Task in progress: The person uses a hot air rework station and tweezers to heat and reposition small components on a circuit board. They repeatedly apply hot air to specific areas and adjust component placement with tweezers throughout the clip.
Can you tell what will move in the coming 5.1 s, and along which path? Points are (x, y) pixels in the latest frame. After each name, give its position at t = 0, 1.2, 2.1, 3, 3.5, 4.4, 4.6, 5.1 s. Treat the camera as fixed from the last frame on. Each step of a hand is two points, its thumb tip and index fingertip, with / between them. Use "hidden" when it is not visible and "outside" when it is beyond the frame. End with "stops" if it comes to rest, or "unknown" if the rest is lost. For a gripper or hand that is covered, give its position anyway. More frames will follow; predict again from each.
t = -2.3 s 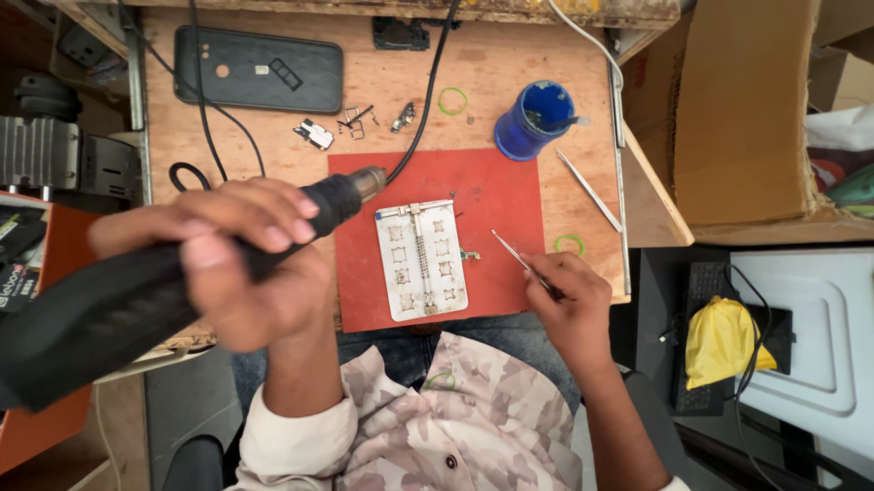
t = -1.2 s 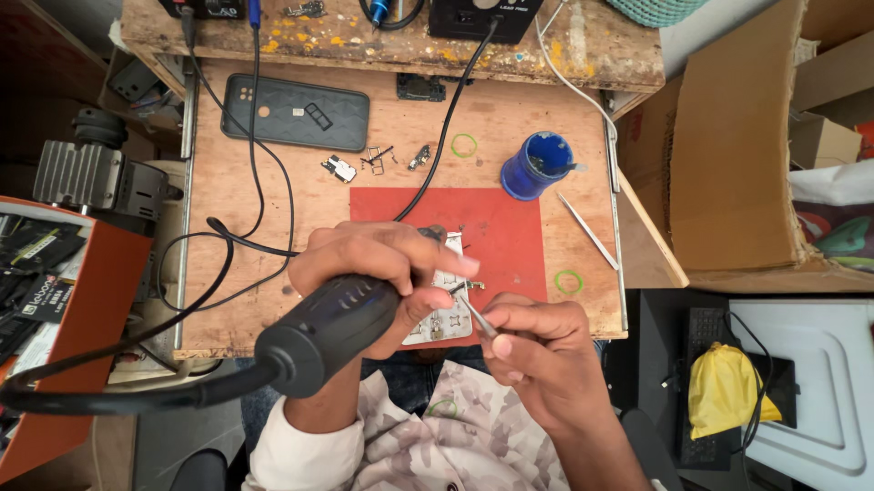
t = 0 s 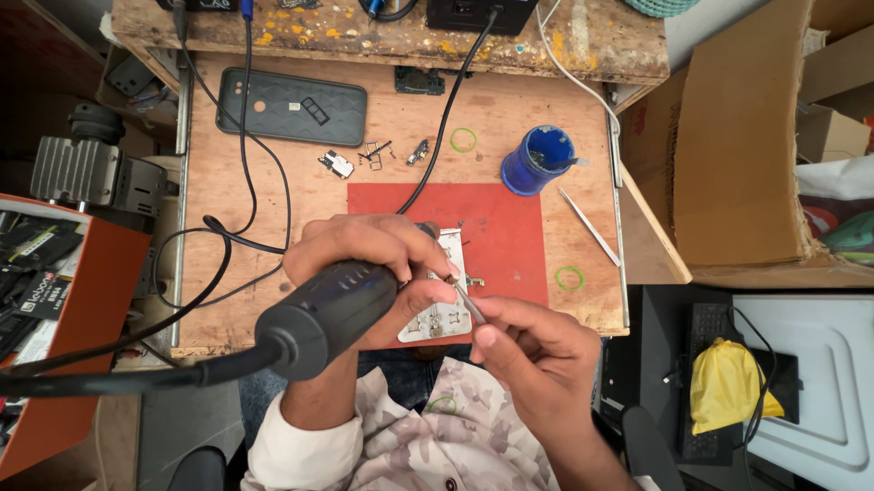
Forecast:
black hot air gun: (339, 308) (319, 288) (397, 239) (411, 235) (405, 235) (402, 235) stops
metal tweezers: (472, 308) (525, 309) (490, 325) (488, 322) (490, 321) (512, 285) (513, 282) (510, 292)
small silver connector component: (452, 280) (521, 277) (486, 296) (484, 294) (487, 293) (513, 254) (515, 252) (509, 263)
left hand: (449, 286)/(401, 270) (425, 308)/(384, 261) (411, 274)/(422, 227) (353, 251)/(435, 228) (341, 257)/(433, 229) (336, 256)/(430, 230) stops
right hand: (487, 334)/(482, 303) (536, 336)/(511, 324) (495, 340)/(488, 349) (493, 338)/(491, 353) (492, 336)/(490, 355) (513, 301)/(505, 310) (511, 296)/(503, 304) (513, 309)/(507, 322)

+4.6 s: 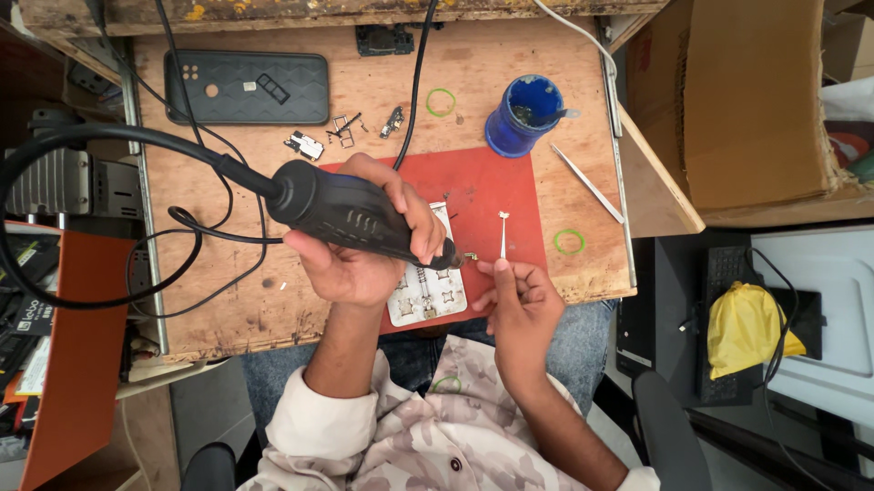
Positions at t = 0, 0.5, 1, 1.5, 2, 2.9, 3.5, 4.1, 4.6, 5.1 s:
black hot air gun: (355, 215) (350, 218) (354, 220) (353, 219) (353, 220) (348, 223) (347, 223) (337, 224) (327, 225) (327, 225)
metal tweezers: (504, 247) (502, 258) (481, 302) (486, 303) (485, 301) (486, 300) (486, 297) (552, 304) (546, 297) (530, 302)
small silver connector component: (504, 214) (499, 227) (473, 270) (478, 273) (472, 273) (468, 272) (466, 270) (518, 293) stops
left hand: (278, 250)/(392, 207) (275, 256)/(385, 205) (280, 261)/(387, 208) (278, 261)/(386, 208) (281, 261)/(386, 206) (278, 269)/(382, 203) (277, 269)/(381, 203) (264, 273)/(373, 203) (255, 280)/(367, 203) (254, 279)/(367, 204)
right hand: (503, 263)/(495, 271) (506, 275)/(501, 290) (485, 321)/(484, 328) (493, 325)/(493, 332) (495, 323)/(498, 337) (498, 320)/(496, 323) (497, 319)/(495, 323) (567, 319)/(577, 317) (555, 301)/(568, 304) (543, 308)/(562, 323)

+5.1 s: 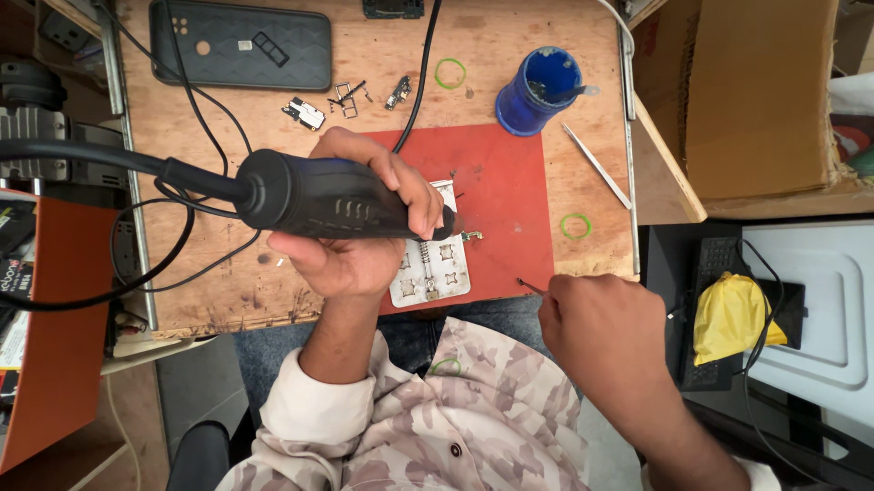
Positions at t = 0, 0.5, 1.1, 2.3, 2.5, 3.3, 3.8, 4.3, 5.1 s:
black hot air gun: (341, 200) (344, 207) (351, 209) (353, 209) (352, 209) (357, 210) (379, 203) (387, 196) (386, 195)
metal tweezers: (537, 289) (509, 272) (491, 289) (509, 299) (510, 299) (489, 298) (495, 285) (493, 272) (493, 273)
small silver connector component: (519, 281) (480, 255) (485, 254) (502, 265) (505, 265) (479, 264) (490, 251) (490, 236) (490, 238)
left hand: (265, 255)/(382, 180) (267, 259)/(382, 186) (270, 261)/(388, 187) (280, 263)/(392, 187) (278, 263)/(390, 188) (285, 265)/(395, 190) (312, 249)/(416, 185) (315, 233)/(422, 184) (316, 234)/(419, 178)
right hand: (550, 295)/(568, 311) (536, 288)/(537, 292) (497, 313)/(491, 314) (508, 321)/(512, 328) (509, 323)/(512, 328) (497, 322)/(492, 327) (500, 310)/(495, 316) (498, 295)/(493, 301) (497, 296)/(492, 301)

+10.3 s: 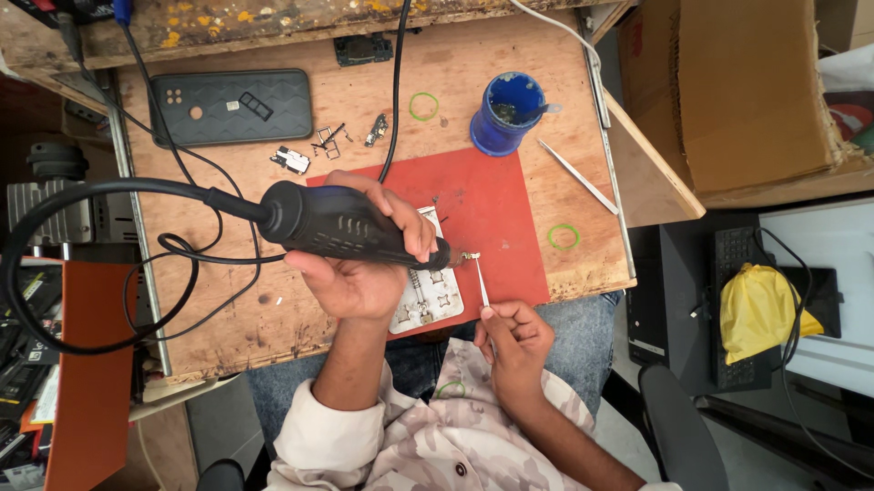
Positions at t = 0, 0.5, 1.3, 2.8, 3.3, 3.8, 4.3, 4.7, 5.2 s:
left hand: (283, 269)/(377, 209) (282, 267)/(379, 210) (272, 259)/(371, 209) (264, 264)/(364, 205) (265, 264)/(365, 208) (266, 263)/(366, 209) (266, 263)/(367, 208) (270, 260)/(370, 210) (274, 261)/(371, 210)

